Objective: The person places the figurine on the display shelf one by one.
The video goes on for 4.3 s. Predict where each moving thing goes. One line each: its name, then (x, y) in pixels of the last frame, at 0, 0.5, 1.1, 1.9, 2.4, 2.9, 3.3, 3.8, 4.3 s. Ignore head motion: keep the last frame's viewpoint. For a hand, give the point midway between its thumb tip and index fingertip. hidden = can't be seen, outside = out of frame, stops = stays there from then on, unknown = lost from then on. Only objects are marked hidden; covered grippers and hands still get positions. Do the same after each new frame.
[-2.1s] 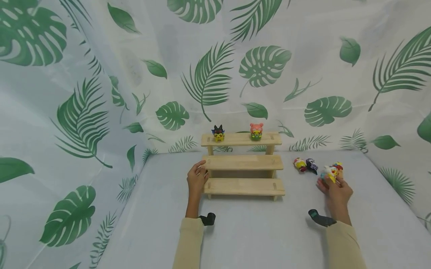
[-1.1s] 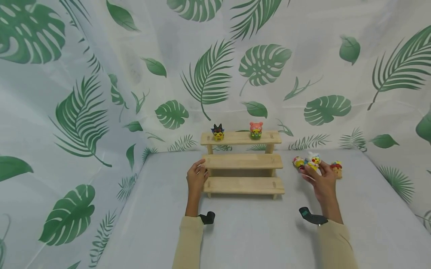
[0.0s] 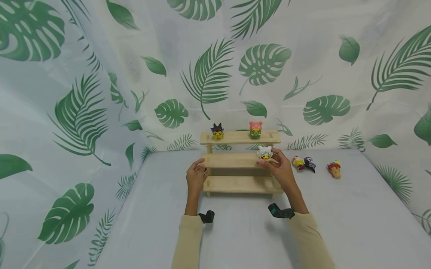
yellow figurine with white hood: (265, 153) (243, 154) (228, 154) (220, 153) stops
right hand: (270, 155) (249, 156) (234, 157) (227, 155) stops

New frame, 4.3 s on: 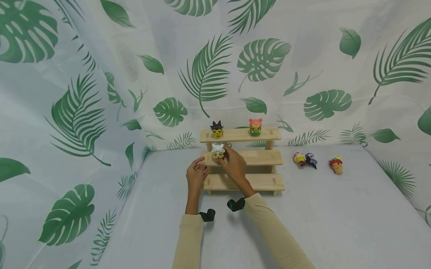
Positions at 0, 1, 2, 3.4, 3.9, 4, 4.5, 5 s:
red-pink bear ice cream figurine: (299, 158) (299, 158) (299, 158) (297, 159) (297, 159) (297, 160) (296, 165) (294, 169)
right hand: (226, 152) (249, 153) (309, 163) (310, 161) (307, 159) (308, 160) (306, 165) (305, 167)

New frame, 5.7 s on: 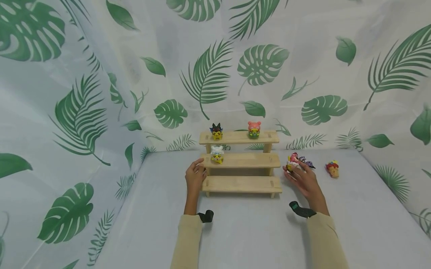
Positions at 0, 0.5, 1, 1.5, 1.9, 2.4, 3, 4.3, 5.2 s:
red-pink bear ice cream figurine: (292, 162) (292, 156) (281, 152) (263, 152) (256, 152) stops
right hand: (300, 162) (296, 156) (285, 153) (267, 154) (261, 154) stops

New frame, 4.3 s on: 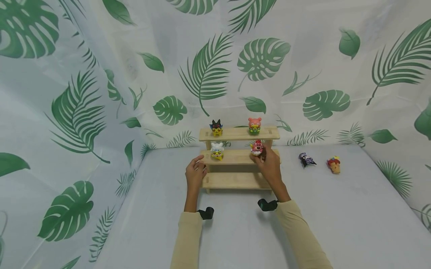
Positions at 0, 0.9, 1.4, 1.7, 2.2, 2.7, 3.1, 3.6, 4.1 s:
right hand: (262, 150) (262, 150) (266, 152) (283, 154) (316, 166) (316, 162) stops

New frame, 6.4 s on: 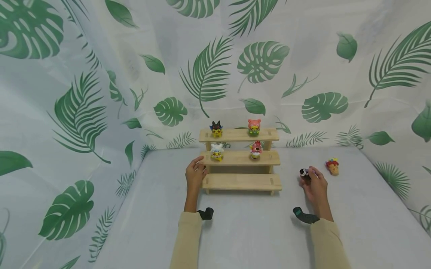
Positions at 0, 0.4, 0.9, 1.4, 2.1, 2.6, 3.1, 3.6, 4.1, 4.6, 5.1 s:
black and purple Kuromi figurine: (306, 174) (302, 174) (301, 172) (298, 170) (294, 169) (282, 173) (258, 174) (237, 175) (222, 177) stops
right hand: (317, 166) (314, 168) (308, 166) (304, 166) (297, 165) (284, 174) (264, 176) (244, 177) (229, 178) stops

